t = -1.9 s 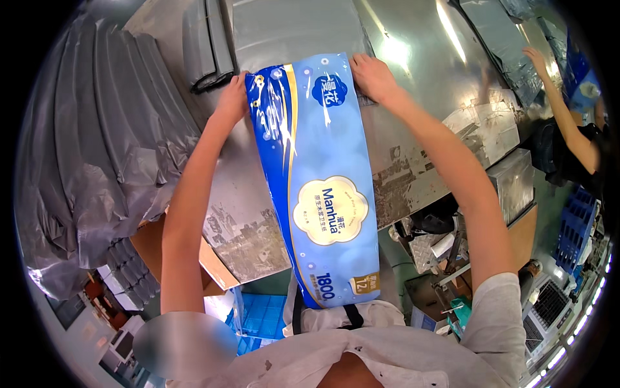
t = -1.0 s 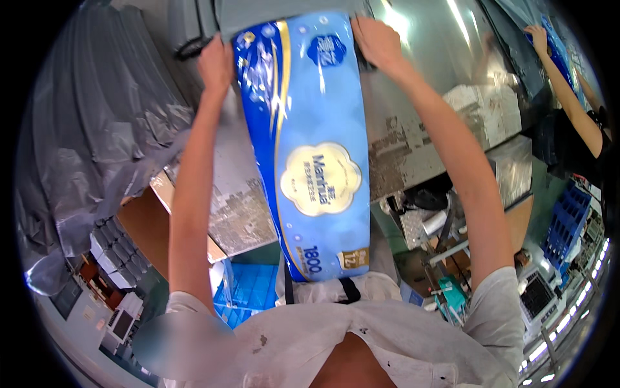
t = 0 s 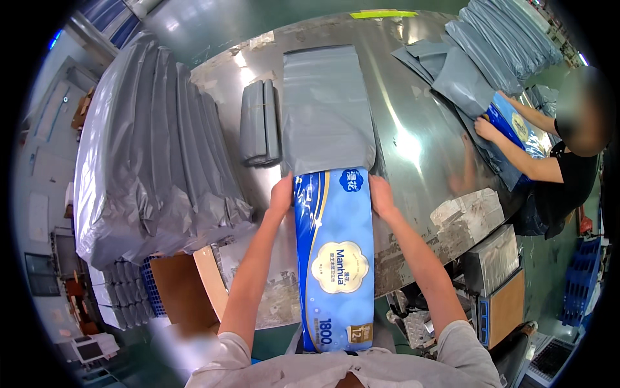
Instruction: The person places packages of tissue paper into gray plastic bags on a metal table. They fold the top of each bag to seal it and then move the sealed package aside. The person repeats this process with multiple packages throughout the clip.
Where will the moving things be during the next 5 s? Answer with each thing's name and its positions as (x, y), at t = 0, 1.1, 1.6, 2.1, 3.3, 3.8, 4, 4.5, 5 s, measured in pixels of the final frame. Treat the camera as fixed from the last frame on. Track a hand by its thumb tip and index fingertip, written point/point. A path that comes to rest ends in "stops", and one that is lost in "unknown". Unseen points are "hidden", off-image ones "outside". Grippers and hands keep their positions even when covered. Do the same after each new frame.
blue tissue paper pack: (335, 247) (346, 278) (346, 278) hidden hidden hidden hidden hidden hidden
gray plastic mailer bag: (327, 112) (335, 165) (331, 167) (318, 145) (329, 152) (329, 151) (329, 151) (329, 154) (324, 156)
left hand: (289, 184)/(290, 179) (304, 250)/(298, 252) (307, 253)/(302, 252) (308, 248)/(305, 251) (294, 253)/(291, 250) (366, 240)/(363, 231) (371, 243)/(369, 234) (373, 243)/(371, 236) (371, 250)/(368, 246)
right hand: (369, 184)/(368, 182) (379, 303)/(363, 308) (378, 303)/(364, 301) (350, 223)/(342, 214) (370, 249)/(380, 241) (375, 234)/(379, 228) (378, 240)/(378, 237) (379, 244)/(376, 241) (376, 238)/(377, 239)

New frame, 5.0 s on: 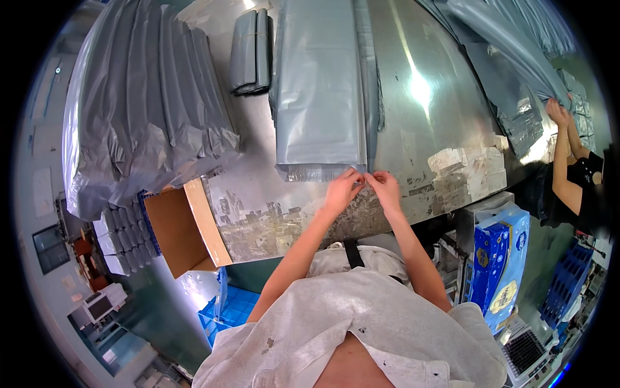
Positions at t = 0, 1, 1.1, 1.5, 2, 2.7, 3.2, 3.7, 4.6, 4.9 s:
gray plastic mailer bag: (320, 82) (327, 80) (326, 79) (331, 81) (333, 81) (331, 74) (316, 75) (321, 67) (317, 65) (323, 64)
left hand: (362, 186)/(360, 182) (368, 173)/(373, 179) (367, 176)/(371, 181) (298, 237)/(297, 237) (198, 248)/(200, 251) (202, 221)/(203, 217) (288, 181)/(290, 175) (279, 161)/(293, 157) (265, 137)/(264, 136) (266, 130)/(264, 130)
right hand: (369, 175)/(371, 175) (373, 177)/(374, 177) (375, 176)/(375, 177) (383, 174)/(383, 177) (391, 167)/(392, 170) (384, 171)/(385, 172) (346, 173)/(342, 162) (361, 159)/(349, 155) (381, 143)/(380, 138) (387, 131)/(390, 132)

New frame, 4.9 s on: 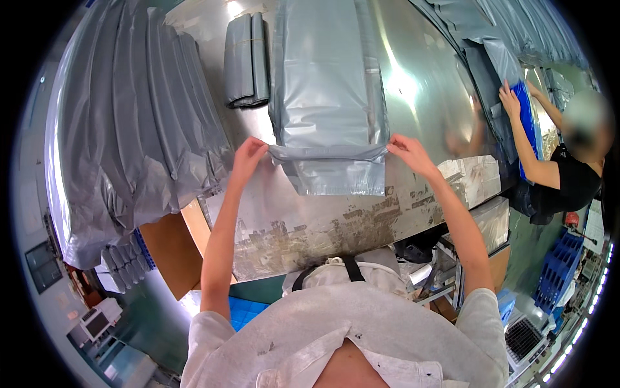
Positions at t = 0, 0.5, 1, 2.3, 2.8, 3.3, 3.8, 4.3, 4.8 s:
gray plastic mailer bag: (325, 76) (323, 77) (323, 74) (322, 73) (316, 65) (318, 63) (118, 73) (30, 177) (41, 140)
left hand: (265, 147)/(264, 147) (258, 157)/(260, 148) (277, 169)/(270, 164) (299, 155)/(282, 147) (275, 115)/(289, 122) (298, 108)/(290, 94) (115, 294)/(84, 186) unknown
right hand: (391, 146)/(393, 146) (374, 148)/(375, 141) (378, 160)/(382, 158) (356, 152)/(369, 140) (370, 120)/(361, 118) (379, 119)/(377, 101) (390, 225)/(378, 127) unknown

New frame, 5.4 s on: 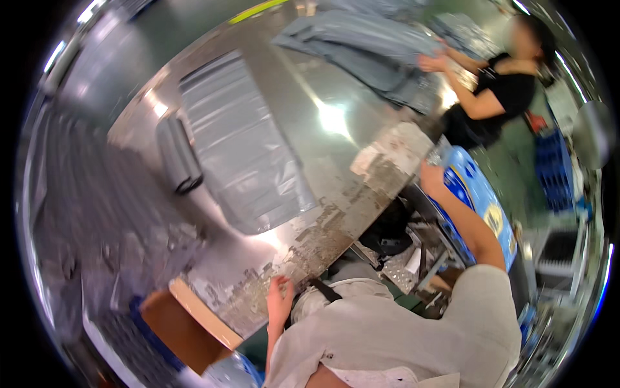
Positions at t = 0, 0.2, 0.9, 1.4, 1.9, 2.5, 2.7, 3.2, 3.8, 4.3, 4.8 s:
blue tissue paper pack: (470, 209) (462, 203) (296, 177) (311, 183) (318, 226) (313, 232) (317, 243) (329, 253) (341, 249) (344, 248) (325, 251)
gray plastic mailer bag: (244, 145) (244, 145) (244, 145) (244, 145) (244, 145) (244, 145) (244, 145) (244, 145) (244, 145) (241, 134) (242, 133)
left hand: (289, 284)/(284, 277) (290, 277)/(287, 271) (288, 224)/(275, 207) (286, 230)/(278, 213) (273, 230)/(272, 212) (273, 229)/(272, 214) (255, 210)/(255, 205) (252, 200)/(252, 189) (259, 197)/(260, 187) (260, 194)/(259, 189) (256, 181)/(253, 183)
right hand: (427, 178)/(428, 162) (419, 174)/(415, 157) (298, 129)/(301, 107) (348, 192)/(350, 183) (353, 250)/(356, 234) (357, 304)/(360, 294) (365, 311)/(368, 303) (380, 318)/(379, 311) (387, 314)/(378, 308) (382, 309)/(403, 305) (279, 214)/(279, 198)

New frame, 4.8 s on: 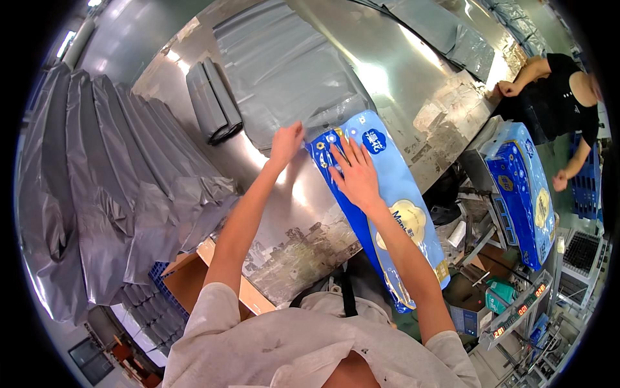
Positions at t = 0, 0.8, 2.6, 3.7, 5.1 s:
blue tissue paper pack: (386, 211) (401, 219) stops
gray plastic mailer bag: (289, 78) (281, 75) (289, 92) (289, 113) (284, 102)
left hand: (303, 131)/(300, 133) (307, 140)/(304, 141) (300, 189)/(298, 188) (291, 200)/(286, 193) (265, 193)/(257, 186)
right hand: (335, 167)/(336, 147) (311, 127)/(306, 113) (371, 146)/(370, 144) (359, 155)/(358, 152) (348, 156)/(349, 153)

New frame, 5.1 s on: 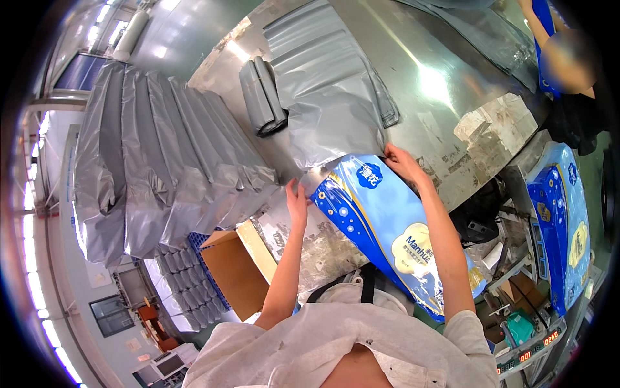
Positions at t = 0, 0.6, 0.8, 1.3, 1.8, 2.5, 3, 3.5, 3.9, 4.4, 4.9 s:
blue tissue paper pack: (399, 235) (399, 235) (399, 235) (390, 223) (377, 213) (383, 219) (384, 218) (378, 220) (383, 220) (387, 222) (394, 227)
gray plastic mailer bag: (327, 102) (323, 105) (320, 108) (322, 98) (328, 92) (321, 97) (316, 97) (315, 105) (306, 94) (307, 98) (301, 103)
left hand: (304, 186)/(297, 179) (298, 182)/(301, 184) (300, 191)/(303, 194) (304, 177)/(308, 174) (317, 177)/(315, 174) (322, 193)/(321, 186) (328, 195)/(321, 187) (317, 197)/(308, 187) (310, 170)/(311, 155) (316, 165)/(310, 165) (326, 181)/(323, 183)
right hand: (387, 159)/(389, 156) (385, 166)/(386, 161) (383, 165)/(386, 161) (381, 148)/(383, 144) (391, 136)/(391, 134) (384, 150)/(383, 141) (380, 140)/(380, 124) (347, 182)/(342, 156) (348, 181)/(341, 156) (347, 181)/(341, 156) (344, 140)/(339, 127)

